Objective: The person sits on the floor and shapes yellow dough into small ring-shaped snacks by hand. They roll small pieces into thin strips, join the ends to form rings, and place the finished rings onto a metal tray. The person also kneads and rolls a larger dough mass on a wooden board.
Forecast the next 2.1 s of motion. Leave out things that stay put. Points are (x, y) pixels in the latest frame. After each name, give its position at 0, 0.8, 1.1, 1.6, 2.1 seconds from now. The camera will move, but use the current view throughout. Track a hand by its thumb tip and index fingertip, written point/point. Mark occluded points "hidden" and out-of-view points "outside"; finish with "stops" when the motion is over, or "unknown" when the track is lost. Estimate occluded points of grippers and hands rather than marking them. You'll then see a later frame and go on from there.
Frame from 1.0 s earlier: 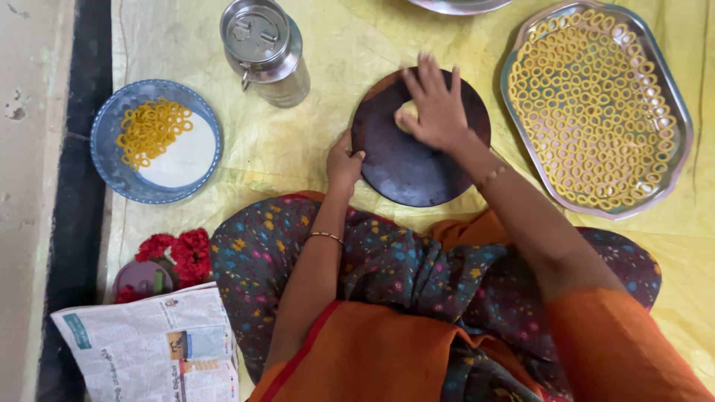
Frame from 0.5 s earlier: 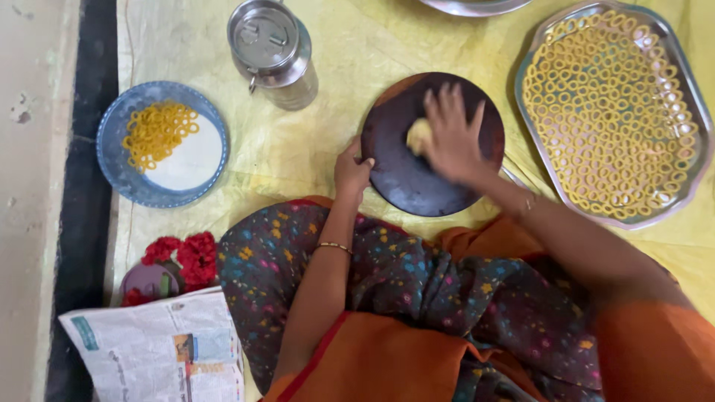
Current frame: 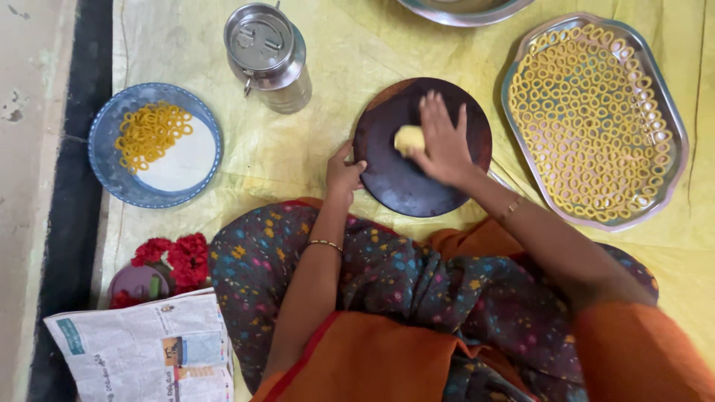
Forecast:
yellow dough lump: (416, 141) (426, 128) (433, 165) (426, 170) hidden
left hand: (367, 165)/(354, 139) (368, 167)/(357, 140) (371, 164)/(362, 139) (386, 135)/(369, 113) (464, 147)/(446, 115)
right hand: (406, 147)/(425, 101) (399, 114)/(407, 72) (404, 199)/(422, 147) (480, 136)/(498, 119) (441, 145)/(456, 118)

